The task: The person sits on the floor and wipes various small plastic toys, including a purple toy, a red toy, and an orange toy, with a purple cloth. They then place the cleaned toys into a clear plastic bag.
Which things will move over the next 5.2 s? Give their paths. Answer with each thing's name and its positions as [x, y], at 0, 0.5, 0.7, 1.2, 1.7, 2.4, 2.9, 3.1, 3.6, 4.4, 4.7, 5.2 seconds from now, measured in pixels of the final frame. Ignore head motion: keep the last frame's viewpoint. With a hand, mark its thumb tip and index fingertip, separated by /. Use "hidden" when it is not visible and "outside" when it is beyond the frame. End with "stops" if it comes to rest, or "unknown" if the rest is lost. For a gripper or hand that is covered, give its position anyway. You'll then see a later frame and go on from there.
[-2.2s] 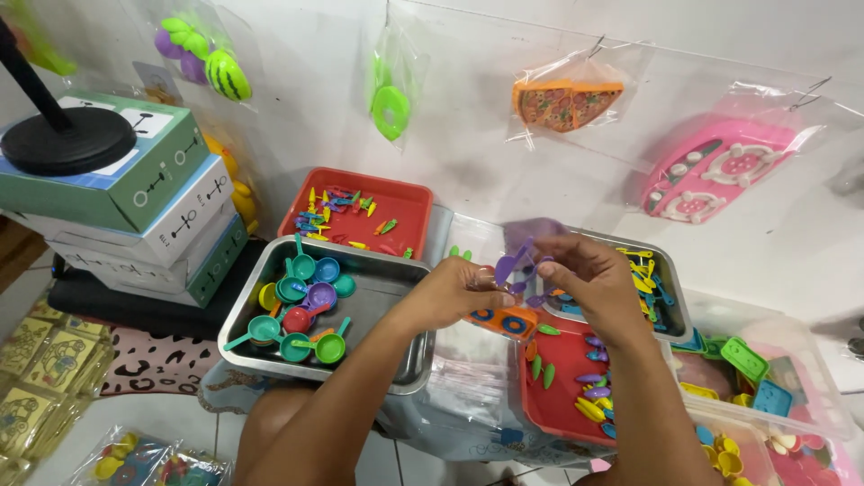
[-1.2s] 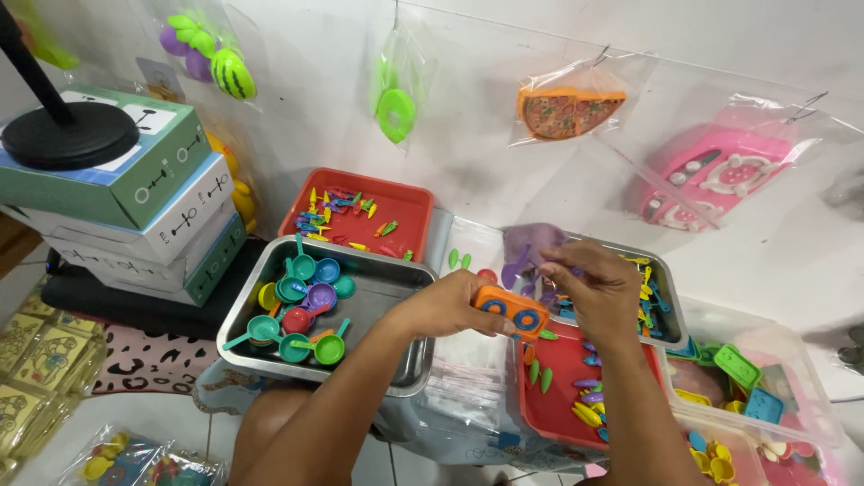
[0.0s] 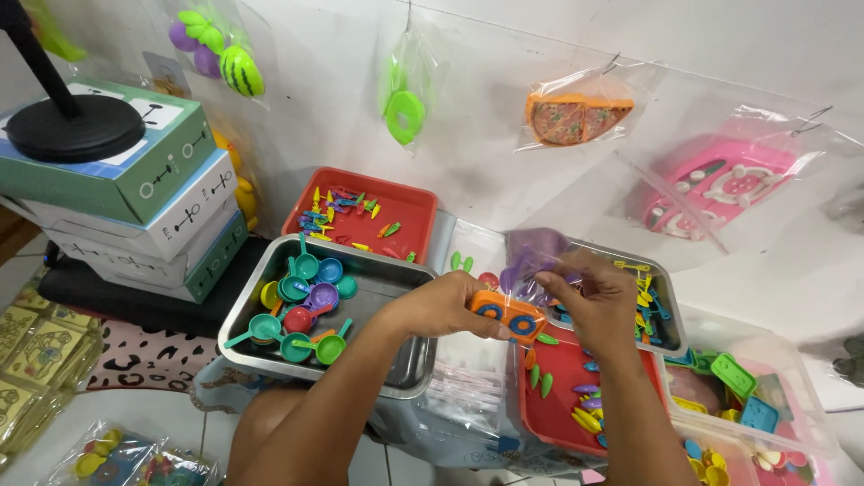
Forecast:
clear plastic bag: [570, 246] [562, 236] [560, 235] [567, 234] [569, 235] [579, 238] [572, 229] [560, 235] [557, 223] [498, 287] stops
orange toy stove: [508, 316] [508, 313] [509, 309] [509, 311] [511, 313] [516, 311] [515, 303] [512, 296] [509, 285] [482, 330] stops
purple toy utensils: [521, 274] [523, 274] [521, 272] [526, 276] [518, 283] [532, 287] [537, 280] [530, 286] [511, 301] [482, 324] hidden hidden
left hand: [500, 336]/[493, 324] [503, 334]/[499, 314] [506, 335]/[504, 312] [504, 335]/[509, 310] [504, 333]/[513, 307] [512, 330]/[521, 301] [516, 318]/[521, 295] [515, 311]/[518, 288] [511, 302]/[515, 280] [504, 261]/[518, 253] [506, 258]/[518, 251] [498, 257]/[514, 248]
right hand: [538, 277]/[543, 270] [566, 266]/[561, 249] [554, 278]/[557, 265] [581, 258]/[581, 247] [543, 277]/[540, 260] [553, 270]/[544, 255] [568, 254]/[553, 264] [548, 273]/[546, 292] [546, 271]/[542, 270] [510, 307]/[500, 285] [505, 329]/[492, 304] [505, 294]/[503, 280]

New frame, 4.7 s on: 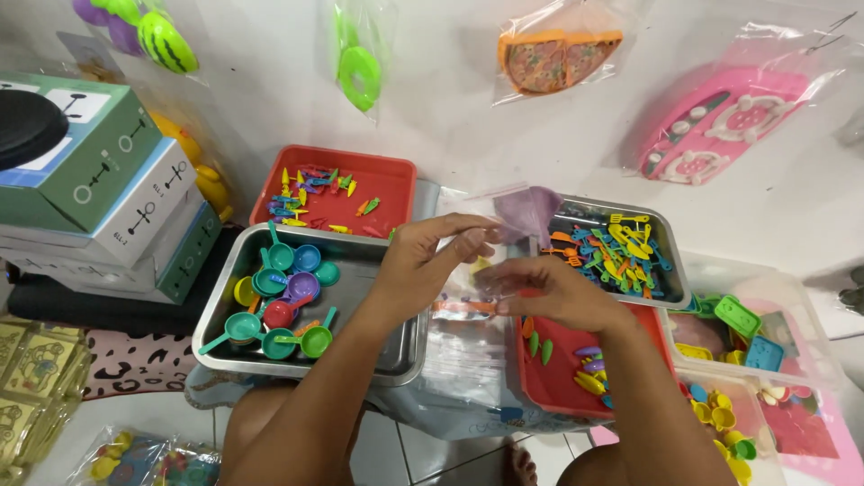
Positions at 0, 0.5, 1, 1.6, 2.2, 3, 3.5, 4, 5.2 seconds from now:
clear plastic bag: [475, 263] [474, 263] [468, 258] [459, 260] [471, 265] [473, 266] [481, 255] [509, 236] [535, 218]
orange toy stove: [466, 309] [464, 310] [460, 305] [452, 307] [461, 314] [462, 314] [455, 310] [475, 304] [492, 319]
purple toy utensils: hidden hidden hidden [457, 300] hidden hidden [458, 307] [476, 301] [522, 298]
yellow toy pot: [482, 271] [482, 271] [503, 244] [529, 209] [527, 216] [488, 233] [463, 237] [495, 232] [502, 256]
left hand: [483, 233]/[497, 223] [475, 233]/[492, 220] [479, 229]/[496, 218] [479, 233]/[492, 221] [510, 258]/[513, 239] [504, 258]/[504, 228] [493, 245]/[493, 211] [499, 283]/[502, 256] [511, 302]/[520, 274]
right hand: [492, 307]/[477, 280] [493, 265]/[490, 250] [470, 264]/[458, 235] [543, 207]/[542, 197] [549, 207]/[567, 211] [507, 229]/[518, 228] [505, 254]/[556, 166] [539, 227]/[541, 205] [529, 235]/[533, 226]

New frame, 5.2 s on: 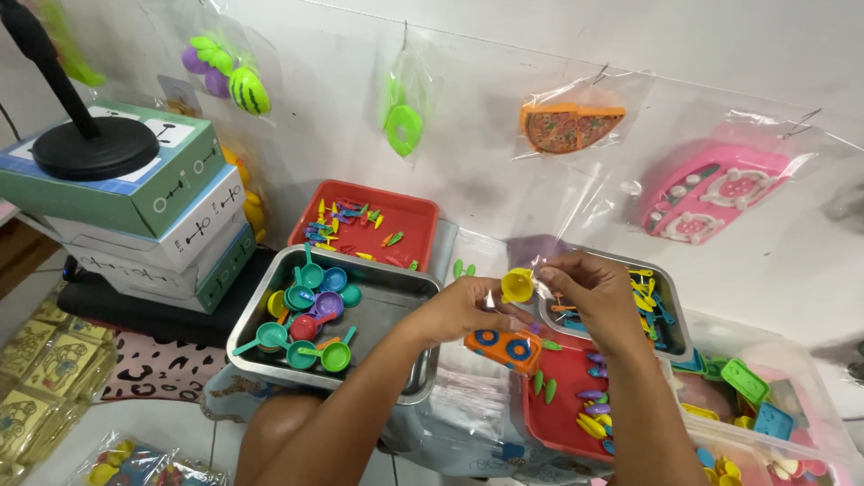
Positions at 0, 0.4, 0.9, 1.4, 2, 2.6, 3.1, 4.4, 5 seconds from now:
clear plastic bag: [547, 257] [544, 263] [544, 252] [456, 189] [503, 220] [492, 311] [493, 293] [489, 288] [499, 283]
orange toy stove: [504, 346] [498, 339] [496, 330] [450, 279] [474, 301] [491, 341] [484, 322] [473, 325] [479, 332]
purple toy utensils: [532, 328] [514, 308] [491, 283] [467, 256] [480, 303] [491, 345] hidden hidden hidden
yellow toy pot: [517, 285] [508, 293] [498, 293] [431, 247] [455, 269] [480, 330] [474, 315] [468, 315] [470, 322]
red toy pan: hidden hidden hidden hidden [519, 280] [546, 292] [585, 254] [522, 267] [502, 318]
left hand: [521, 331]/[531, 306] [518, 324]/[518, 304] [520, 315]/[519, 298] [463, 242]/[467, 238] [489, 277]/[496, 259] [509, 320]/[520, 303] [510, 277]/[516, 267] [504, 266]/[510, 258] [512, 298]/[503, 259]
right hand: [541, 272]/[545, 264] [531, 283]/[534, 265] [542, 265]/[542, 261] [488, 293]/[486, 277] [517, 271]/[515, 260] [559, 281]/[557, 271] [616, 256]/[611, 243] [538, 263]/[541, 232] [539, 260]/[539, 259]

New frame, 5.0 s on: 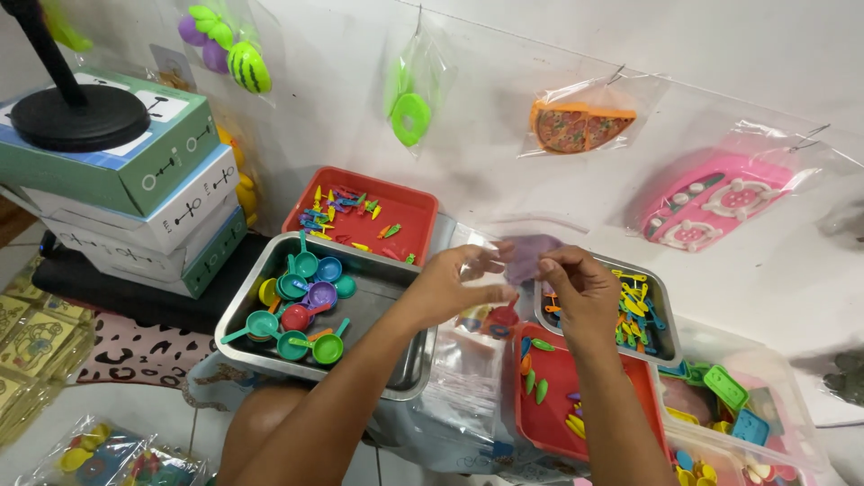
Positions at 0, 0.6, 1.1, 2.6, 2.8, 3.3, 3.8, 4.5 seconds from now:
clear plastic bag: [502, 283] [540, 262] [554, 232] [543, 248] [535, 254] [536, 266] [531, 262] [520, 269]
orange toy stove: [479, 332] [502, 324] [502, 311] [499, 310] [502, 305] [512, 323] [490, 314] [494, 316]
yellow toy pot: [471, 321] [496, 292] [498, 271] [499, 272] [495, 266] [499, 285] [481, 271] [482, 274]
red toy pan: [502, 319] [523, 306] [525, 283] [525, 285] [523, 278] [518, 263] [512, 267] [498, 257]
left hand: [516, 300]/[508, 259] [510, 316]/[518, 282] [509, 304]/[510, 278] [508, 307]/[509, 280] [511, 300]/[513, 274] [521, 310]/[516, 290] [512, 288]/[509, 274] [515, 290]/[512, 279]
right hand: [543, 262]/[543, 261] [525, 281]/[524, 268] [541, 275]/[543, 264] [550, 278]/[556, 274] [541, 286]/[546, 277] [541, 268]/[546, 274] [566, 260]/[559, 269] [529, 284]/[534, 275]

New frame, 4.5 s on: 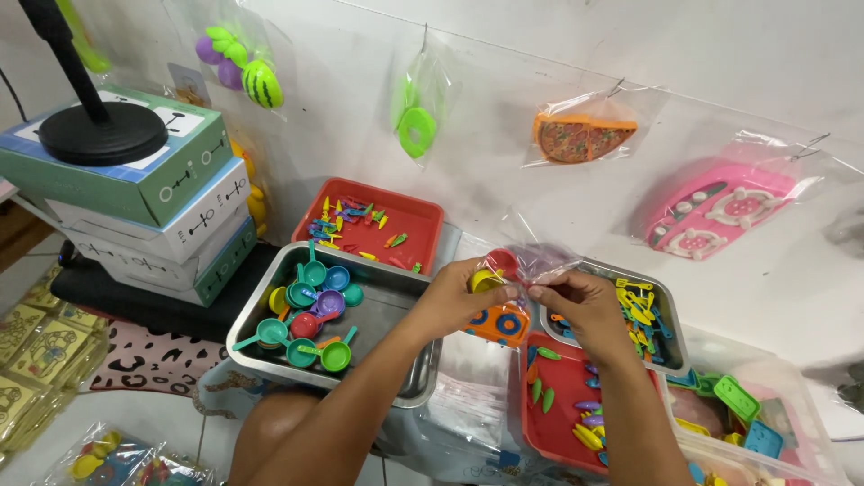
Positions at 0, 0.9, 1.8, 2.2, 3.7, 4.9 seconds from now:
clear plastic bag: [524, 277] [523, 283] [508, 289] [495, 313] [496, 282] [492, 294]
orange toy stove: [498, 323] [505, 313] [498, 324] [481, 360] [473, 335] [474, 332]
yellow toy pot: [486, 281] [497, 280] [487, 305] [480, 346] [468, 310] hidden
red toy pan: [502, 265] [523, 274] [514, 312] [506, 353] [493, 311] [492, 315]
pair of purple toy vegetables: [498, 338] [498, 338] hidden hidden [520, 301] [519, 268]
left hand: [518, 297]/[516, 286] [513, 277]/[521, 263] [507, 271]/[518, 247] [513, 285]/[523, 269] [490, 254]/[499, 248] [507, 265]/[503, 255]
right hand: [533, 292]/[538, 283] [546, 282]/[546, 271] [519, 301]/[514, 290] [511, 328]/[503, 315] [532, 320]/[528, 303] [523, 289]/[526, 268]

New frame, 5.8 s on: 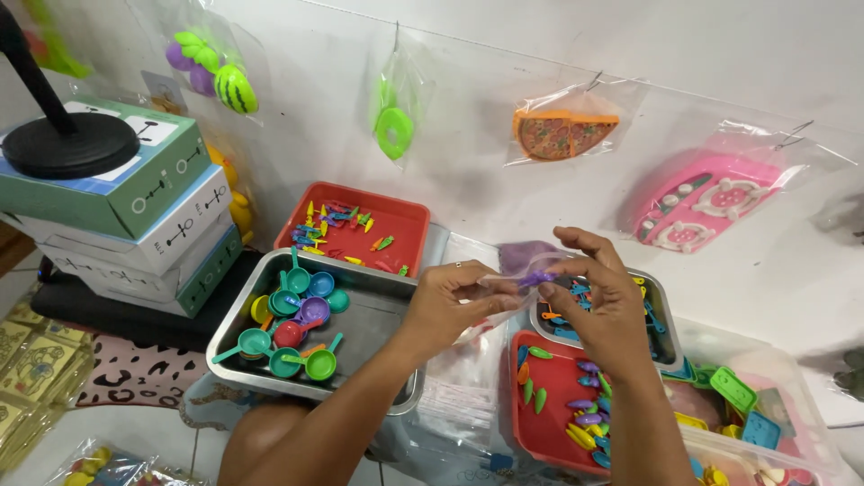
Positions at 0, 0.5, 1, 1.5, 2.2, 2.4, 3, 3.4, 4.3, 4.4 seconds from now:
clear plastic bag: [489, 308] [495, 307] [489, 302] [491, 301] [487, 295] [480, 298] [472, 309] [474, 292] [484, 294] [490, 296]
orange toy stove: hidden hidden hidden [473, 334] [469, 337] [468, 338] [457, 357] [453, 348] hidden hidden
red toy pan: [481, 324] [485, 330] [484, 329] [497, 319] [477, 318] [474, 320] [472, 334] [471, 324] [472, 316] [477, 322]
pair of purple toy vegetables: [536, 278] [537, 277] [500, 299] [494, 312] [486, 330] [489, 330] [484, 346] [483, 330] stops
pair of green toy vegetables: hidden hidden hidden hidden hidden hidden hidden hidden [634, 239] [623, 256]
left hand: [521, 306]/[517, 289] [517, 301]/[517, 288] [501, 280]/[504, 271] [503, 289]/[505, 273] [491, 278]/[495, 268] [490, 277]/[493, 269] [483, 289]/[489, 279] [479, 272]/[486, 271] [494, 275]/[501, 270] [498, 280]/[504, 276]
right hand: [541, 284]/[548, 273] [545, 286]/[546, 272] [520, 304]/[553, 231] [527, 284]/[528, 274] [496, 319]/[494, 307] [500, 322]/[491, 288] [475, 284]/[473, 274] [462, 275]/[468, 282] [651, 248]/[664, 243] [644, 268]/[660, 254]

